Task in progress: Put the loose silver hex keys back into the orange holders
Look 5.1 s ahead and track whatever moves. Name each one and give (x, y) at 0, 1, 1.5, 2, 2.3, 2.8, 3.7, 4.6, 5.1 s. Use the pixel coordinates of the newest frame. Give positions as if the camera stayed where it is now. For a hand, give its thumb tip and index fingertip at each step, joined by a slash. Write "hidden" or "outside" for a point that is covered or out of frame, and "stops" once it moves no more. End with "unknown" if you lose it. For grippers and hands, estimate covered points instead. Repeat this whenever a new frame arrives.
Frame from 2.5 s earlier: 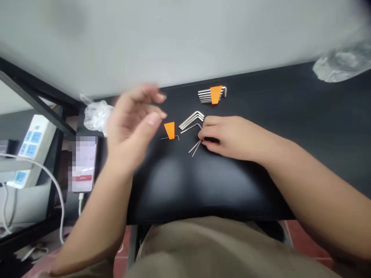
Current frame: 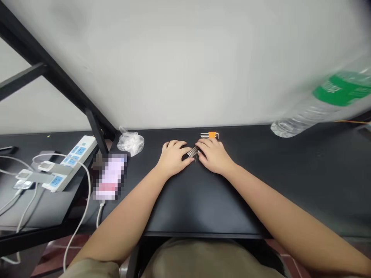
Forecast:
orange hex key holder: (212, 135) (212, 135) (212, 135) (211, 136) (211, 137) (211, 140) (207, 156) (191, 158) (189, 159)
bunch of silver hex keys: (192, 152) (192, 149) (192, 148) (189, 145) stops
bunch of silver hex keys: (206, 135) (206, 135) (206, 135) (206, 135) (206, 137) (208, 138) (203, 158) (197, 155) (198, 157)
left hand: (193, 159)/(193, 151) (191, 154)/(191, 148) (188, 154)/(191, 148) (188, 151)/(189, 146) (185, 149)/(185, 144) (185, 145)/(182, 141) (208, 162)/(203, 151) (195, 165)/(188, 164) (194, 165)/(191, 162)
right hand: (201, 154)/(196, 146) (201, 148)/(198, 147) (197, 153)/(197, 147) (205, 144)/(203, 139) (212, 141)/(210, 131) (209, 144)/(207, 136) (205, 155)/(198, 150) (197, 151)/(198, 150) (200, 154)/(199, 152)

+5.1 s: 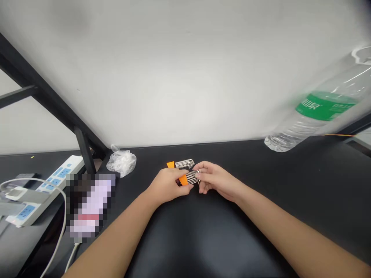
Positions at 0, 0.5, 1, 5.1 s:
orange hex key holder: (183, 180) (182, 182) (180, 181) (153, 185)
left hand: (190, 186)/(187, 183) (187, 188)/(184, 184) (186, 186)/(185, 174) unknown
right hand: (196, 174)/(195, 171) (195, 183)/(192, 177) (195, 185)/(192, 178) (214, 186)/(207, 174)

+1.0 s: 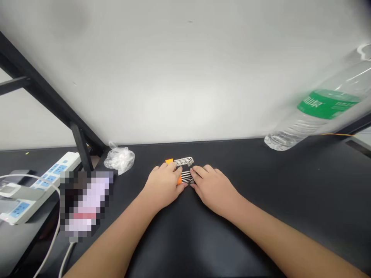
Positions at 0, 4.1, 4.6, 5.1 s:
orange hex key holder: (169, 161) (169, 161) (169, 161) (172, 152)
orange hex key holder: (179, 179) (152, 183) stops
bunch of silver hex keys: (187, 177) (200, 176) (200, 175) (199, 167)
right hand: (194, 184)/(191, 176) (213, 184)/(206, 173) (211, 178)/(205, 174) (209, 172)/(206, 168)

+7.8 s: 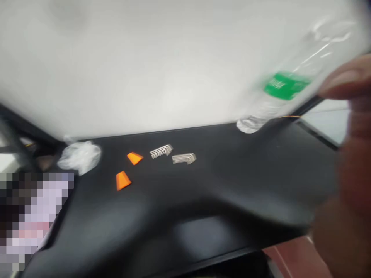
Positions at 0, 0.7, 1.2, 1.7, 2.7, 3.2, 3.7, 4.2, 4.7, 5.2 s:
orange hex key holder: (122, 181) (122, 181) (121, 181) (135, 174) (155, 176) (151, 172) (145, 167) (153, 172) (150, 170) (151, 170)
large silver hex key: hidden hidden (182, 156) (183, 152) (158, 181) (157, 170) (181, 146) stops
silver hex key: hidden hidden hidden hidden hidden hidden (182, 159) (184, 164) (168, 172) (168, 172)

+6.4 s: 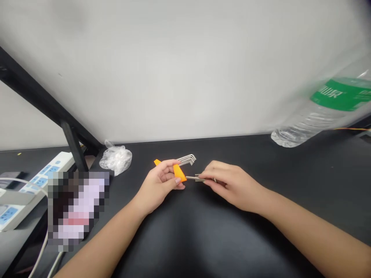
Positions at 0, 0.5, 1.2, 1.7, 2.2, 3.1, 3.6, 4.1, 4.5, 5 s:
orange hex key holder: (179, 174) (178, 176) (178, 175) (180, 176) (180, 178) (179, 177) (182, 179) (187, 186) (181, 176) (181, 179)
large silver hex key: (197, 178) (193, 180) (187, 182) (189, 181) (190, 184) (189, 185) (193, 187) (190, 186) (188, 185) (193, 188)
silver hex key: (206, 174) (205, 174) (203, 174) (199, 175) (196, 178) (187, 180) stops
silver hex key: hidden hidden hidden hidden hidden (208, 175) (194, 179) (189, 178) stops
left hand: (183, 179)/(181, 164) (183, 180)/(182, 165) (181, 180)/(181, 167) (183, 182)/(183, 174) (184, 183)/(184, 175) (183, 182)/(182, 175) (185, 184)/(184, 177) (190, 190)/(189, 184) (185, 184)/(182, 167) (188, 190)/(187, 170)
right hand: (210, 182)/(200, 181) (211, 182)/(200, 182) (215, 174)/(213, 178) (214, 175)/(209, 179) (215, 180)/(205, 184) (220, 178)/(220, 180) (210, 181)/(199, 182) (206, 193)/(192, 195) (215, 180)/(212, 183) (218, 184)/(217, 183)

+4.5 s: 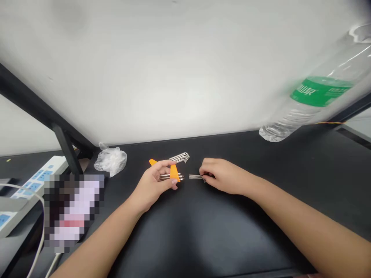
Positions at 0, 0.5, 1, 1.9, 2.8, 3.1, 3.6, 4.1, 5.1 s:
orange hex key holder: (174, 173) (175, 176) (177, 181) (176, 181) (180, 184) stops
large silver hex key: (180, 179) (181, 181) (184, 186) (182, 187) (186, 190) stops
silver hex key: (180, 177) (181, 179) (184, 183) (182, 184) (186, 188) stops
silver hex key: (179, 175) (180, 176) (183, 181) (181, 182) (185, 185) (186, 185) (187, 185) stops
thin silver hex key: hidden (199, 174) (186, 177) (201, 174) (187, 179) (188, 179) (187, 180) hidden hidden
left hand: (179, 180)/(176, 164) (181, 186)/(181, 167) (179, 189)/(182, 173) (178, 190)/(181, 175) (180, 193)/(185, 179) (180, 193)/(185, 176) (182, 195)/(185, 180) (183, 196)/(185, 185) (182, 195)/(186, 181)
right hand: (207, 176)/(205, 178) (210, 179)/(210, 178) (198, 176)/(191, 180) (211, 177)/(211, 179) (199, 181)/(193, 185) (199, 181)/(192, 185) (199, 183)/(194, 188) (205, 181)/(201, 180) (203, 180)/(202, 185)

